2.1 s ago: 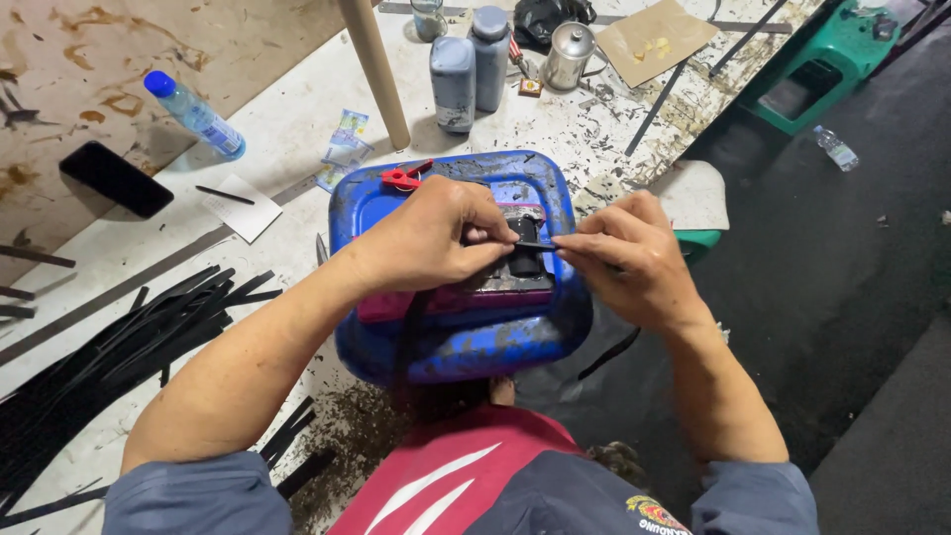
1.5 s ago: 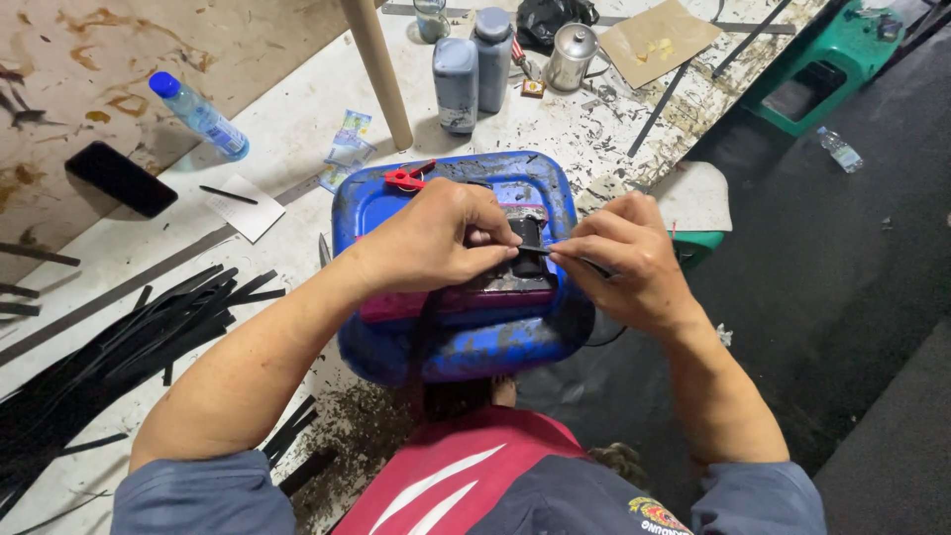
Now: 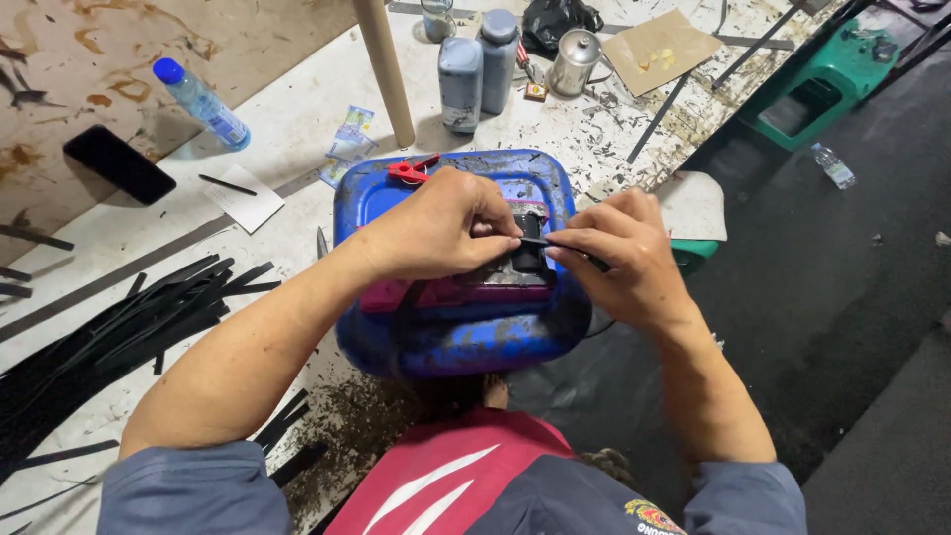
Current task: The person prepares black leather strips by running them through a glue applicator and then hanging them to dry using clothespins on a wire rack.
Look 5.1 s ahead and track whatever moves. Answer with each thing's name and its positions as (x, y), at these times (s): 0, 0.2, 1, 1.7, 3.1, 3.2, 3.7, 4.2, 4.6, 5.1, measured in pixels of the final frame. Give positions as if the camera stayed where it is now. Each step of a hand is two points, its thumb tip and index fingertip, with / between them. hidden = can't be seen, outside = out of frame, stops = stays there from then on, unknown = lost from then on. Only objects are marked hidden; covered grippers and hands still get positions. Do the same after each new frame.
black leather strip: (535, 242) (546, 246) (541, 245) (530, 242) (548, 244) (533, 246) (534, 244) (543, 248) (574, 248) (612, 250)
left hand: (511, 243)/(519, 243) (511, 244)/(519, 244) (509, 244)/(518, 242) (508, 243)/(517, 247) (510, 248)/(514, 249) (513, 247)/(516, 250) (508, 248)/(515, 250) (491, 253)/(497, 263) (522, 240)/(524, 241) (561, 232)/(557, 235)
right hand: (551, 244)/(551, 244) (572, 249)/(576, 253) (565, 249)/(568, 253) (539, 240)/(541, 245) (570, 248)/(575, 251) (539, 245)/(544, 249) (547, 240)/(554, 246) (568, 241)/(572, 248) (601, 244)/(607, 252) (643, 250)/(643, 253)

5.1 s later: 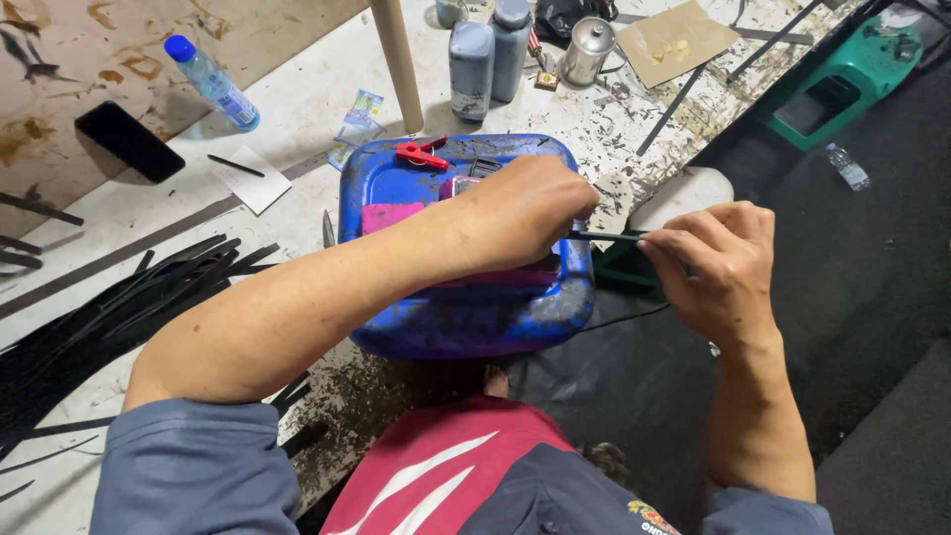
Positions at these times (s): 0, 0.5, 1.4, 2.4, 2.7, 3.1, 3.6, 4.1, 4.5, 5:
black leather strip: (617, 236) (639, 249) (655, 289) outside outside outside outside outside outside outside
left hand: (566, 217)/(562, 219) (580, 224)/(588, 230) (618, 236)/(581, 232) outside outside outside outside outside outside outside
right hand: (648, 236)/(647, 240) (663, 246)/(671, 257) (676, 297)/(688, 299) (516, 499)/(522, 500) (459, 528)/(465, 533) (426, 520)/(435, 520) (411, 518)/(420, 517) outside outside outside

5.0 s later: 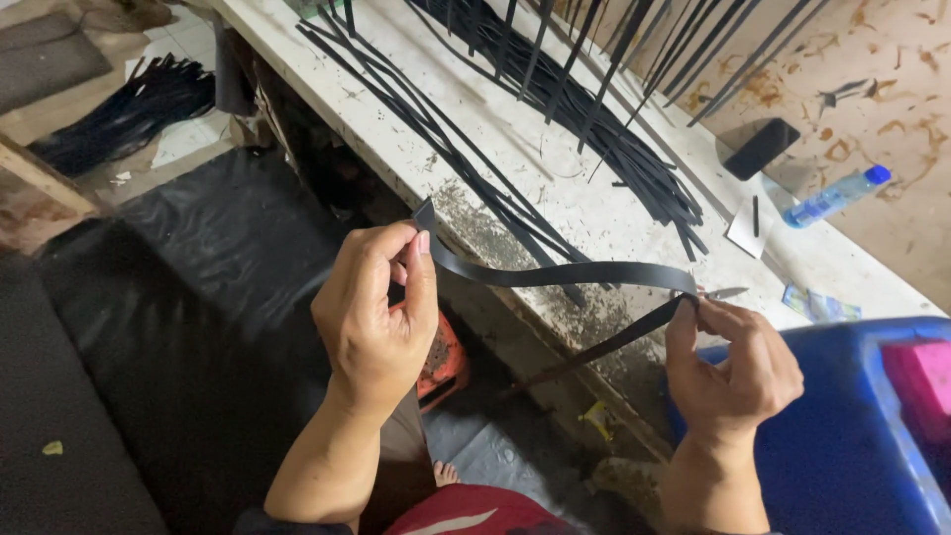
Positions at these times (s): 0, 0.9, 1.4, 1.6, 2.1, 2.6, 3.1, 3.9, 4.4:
black leather strip: (646, 275) outside outside outside outside outside outside outside outside
left hand: (417, 241)/(416, 238) outside unknown
right hand: (696, 295)/(697, 313) outside outside outside outside unknown

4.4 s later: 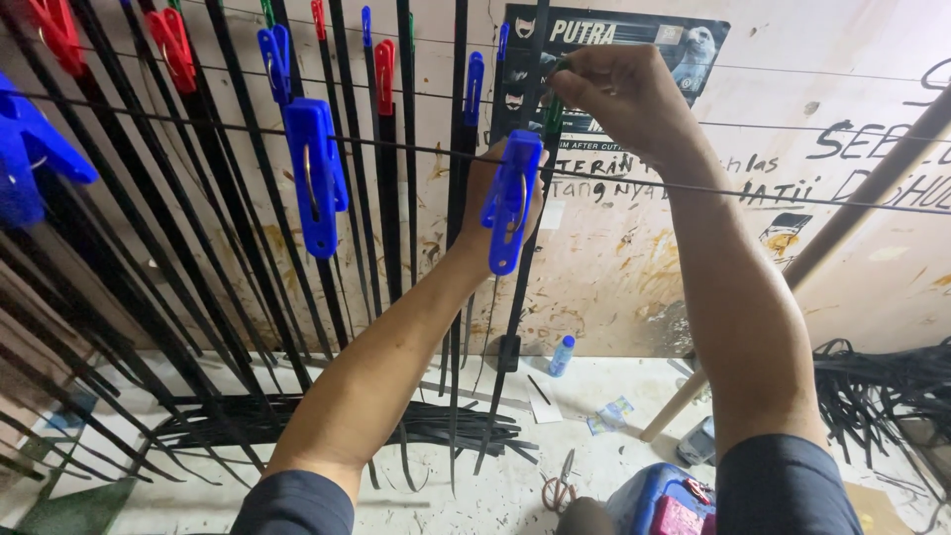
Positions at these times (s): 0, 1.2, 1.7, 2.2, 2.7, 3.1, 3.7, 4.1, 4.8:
black leather strip: (516, 312) (505, 326) (515, 299) (474, 397) (474, 397) (474, 397) (474, 397) (474, 397) hidden
left hand: (540, 157)/(548, 163) (523, 234)/(529, 238) (487, 347)/(494, 314) (440, 436)/(452, 407) (402, 490)/(412, 461) (393, 514)/(402, 487) (380, 530)/(386, 503) outside outside
right hand: (549, 83)/(546, 84) (570, 78)/(561, 46) (590, 244)/(584, 223) (509, 419)/(507, 408) (466, 489)/(469, 491) (453, 520)/(462, 530) outside outside outside

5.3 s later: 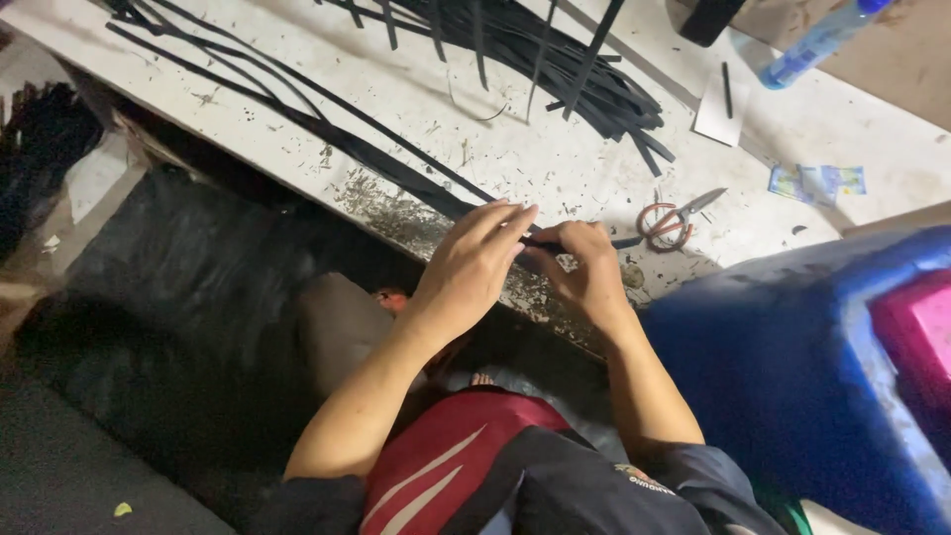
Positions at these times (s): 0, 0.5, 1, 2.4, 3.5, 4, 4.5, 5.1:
black leather strip: (409, 175) (512, 249) (528, 278) (555, 198) (776, 367) (846, 376) outside outside
left hand: (516, 241)/(540, 206) (575, 311)/(613, 312) (642, 380)/(667, 358) (683, 340)/(717, 317) (785, 359)/(790, 354) (837, 342)/(836, 341) outside outside
right hand: (526, 255)/(530, 240) (664, 332)/(679, 326) (703, 372)/(704, 356) (675, 331)/(662, 348) (822, 384)/(789, 386) (887, 426)/(863, 427) outside outside

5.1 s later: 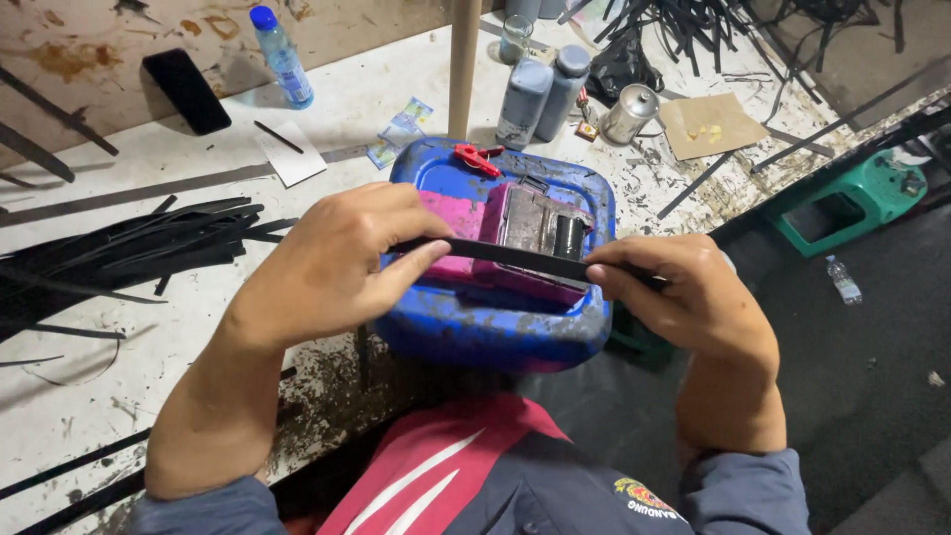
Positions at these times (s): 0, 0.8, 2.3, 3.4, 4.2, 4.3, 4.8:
black leather strip: (508, 257) (539, 227) (550, 229) (582, 242) (570, 232) (575, 240) (578, 241)
left hand: (455, 250)/(453, 247) (510, 228)/(519, 219) (526, 221)/(529, 223) (550, 233)/(547, 245) stops
right hand: (586, 275)/(579, 264) (588, 237)/(578, 232) (578, 238)/(570, 232) (622, 255)/(625, 258) (584, 241)/(581, 240) (592, 246)/(592, 246) (597, 246)/(598, 248)

